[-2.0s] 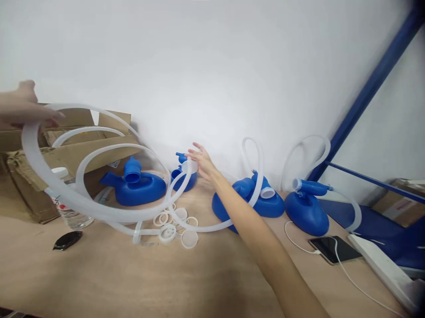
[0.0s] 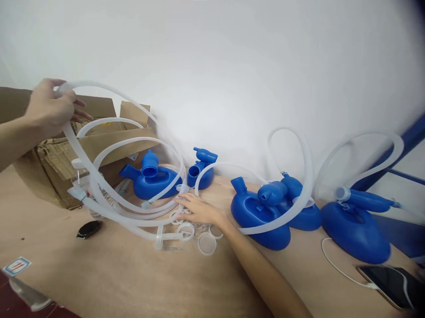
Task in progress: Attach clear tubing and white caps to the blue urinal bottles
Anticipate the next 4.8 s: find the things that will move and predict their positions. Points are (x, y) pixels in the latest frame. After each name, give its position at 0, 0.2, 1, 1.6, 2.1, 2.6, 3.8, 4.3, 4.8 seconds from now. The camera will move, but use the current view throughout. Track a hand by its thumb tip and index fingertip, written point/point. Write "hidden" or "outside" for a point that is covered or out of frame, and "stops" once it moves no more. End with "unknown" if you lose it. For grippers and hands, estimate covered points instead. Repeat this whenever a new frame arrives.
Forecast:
clear corrugated tube: (90, 172) (111, 181) (222, 223) stops
blue urinal bottle: (260, 216) (260, 216) (260, 216) (292, 217) (287, 212) (249, 196) (247, 181) (251, 182) (251, 182)
blue urinal bottle: (300, 208) (300, 208) (300, 208) (300, 208) (300, 208) (300, 208) hidden (296, 220) (292, 218)
clear corrugated tube: (296, 210) (296, 210) (296, 210) (296, 210) (296, 210) (296, 210) (296, 210) (275, 224) (276, 228)
right hand: (176, 218)/(173, 200) (197, 219)/(193, 204) (243, 207)/(240, 200) (311, 200)/(306, 184) (281, 202)/(287, 181) (263, 199)/(263, 178) unknown

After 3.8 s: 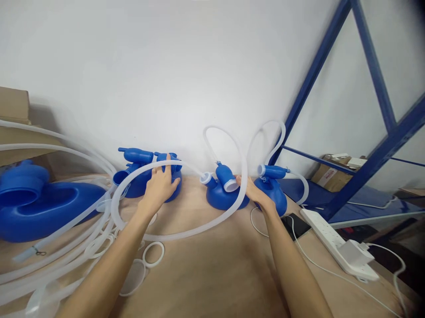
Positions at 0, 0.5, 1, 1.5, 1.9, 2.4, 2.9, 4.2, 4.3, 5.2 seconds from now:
clear corrugated tube: (227, 214) (203, 214) (209, 218) (209, 215) (212, 216) (209, 215) (212, 221) (208, 234) (207, 235) (190, 236)
small white plastic ring: (205, 178) (205, 178) (205, 178) (205, 178) (205, 178) (205, 178) (205, 178) (205, 178) (205, 178) (202, 191)
left hand: (178, 177)/(169, 157) (204, 192)/(205, 187) (203, 184)/(205, 182) (205, 188)/(204, 189) (201, 177)/(200, 169) (198, 181)/(192, 185) (194, 182)/(194, 183) (189, 180)/(183, 181) (188, 179)/(183, 177) (203, 184)/(201, 182)

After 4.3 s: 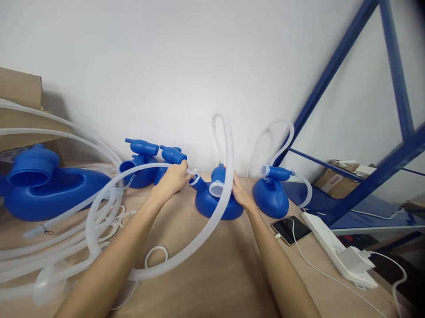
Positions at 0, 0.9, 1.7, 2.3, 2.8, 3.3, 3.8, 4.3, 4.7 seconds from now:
blue urinal bottle: (218, 199) (228, 201) (229, 203) (222, 204) stops
clear corrugated tube: (209, 229) (193, 228) stops
small white plastic ring: (194, 178) (206, 186) hidden hidden hidden hidden hidden hidden hidden
white cap with tethered ring: (217, 189) (217, 189) (217, 189) (217, 189) (206, 192) (207, 193) (211, 189) stops
left hand: (192, 174)/(187, 172) (206, 180)/(204, 178) (208, 174)/(198, 186) unknown
right hand: (226, 177)/(223, 167) (239, 177)/(234, 166) (239, 178)/(231, 167) (225, 178)/(225, 163) (215, 176)/(214, 167) (215, 176)/(214, 168) (219, 174)/(217, 169) stops

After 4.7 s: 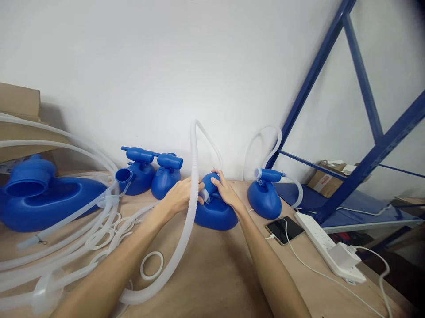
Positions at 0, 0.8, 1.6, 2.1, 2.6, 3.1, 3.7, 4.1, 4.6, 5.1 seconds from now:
clear corrugated tube: (187, 230) (187, 230) (187, 230) (187, 230) (187, 230) (187, 230) (119, 179) (161, 183) (170, 190) (170, 190)
white cap with tethered ring: (204, 195) (203, 221) (202, 218) (199, 214) (200, 217) (129, 222) stops
white plastic ring: hidden (202, 186) (202, 186) (202, 186) (202, 186) (202, 186) (202, 186) (202, 186) (197, 186) (145, 208)
left hand: (205, 196)/(200, 193) (212, 214)/(201, 207) (202, 203)/(203, 206) (210, 193)/(204, 201) (208, 196)/(204, 199) (163, 204)/(168, 201) (138, 184)/(128, 188) (193, 196)/(192, 195) (205, 192)/(199, 195) (154, 194)/(146, 190)
right hand: (212, 177)/(211, 172) (216, 175)/(214, 172) (216, 176)/(215, 172) (217, 174)/(216, 172) (216, 175)/(216, 172) (216, 175)/(216, 172) (217, 175)/(216, 172) (216, 174)/(216, 172) (216, 176)/(216, 174) (220, 171)/(216, 173)

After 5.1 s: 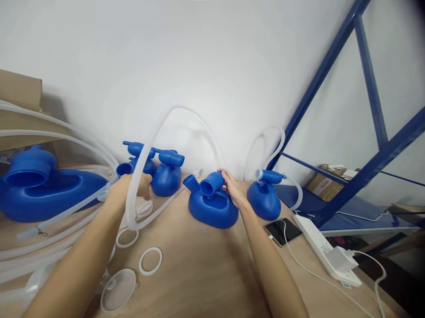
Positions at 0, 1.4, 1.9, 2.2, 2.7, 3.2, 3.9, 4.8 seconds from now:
blue urinal bottle: (213, 203) (211, 196) (212, 195) (214, 197) (221, 197) (217, 203) (214, 199) (214, 199)
clear corrugated tube: (136, 177) (181, 142) (135, 164) (139, 167) (153, 177) (178, 189) (147, 180) (212, 179)
left hand: (154, 190)/(147, 186) (198, 182)/(205, 165) (202, 166)/(195, 160) (206, 177)/(201, 168) (214, 176)/(206, 162) (218, 192)/(214, 178) (176, 177)/(177, 174) (207, 189)/(210, 184)
right hand: (222, 170)/(217, 171) (225, 164)/(223, 167) (216, 178)/(218, 159) (220, 184)/(220, 178) (255, 167)/(267, 180) (223, 202)/(222, 193) (226, 198)/(225, 194) (225, 192)/(223, 182)

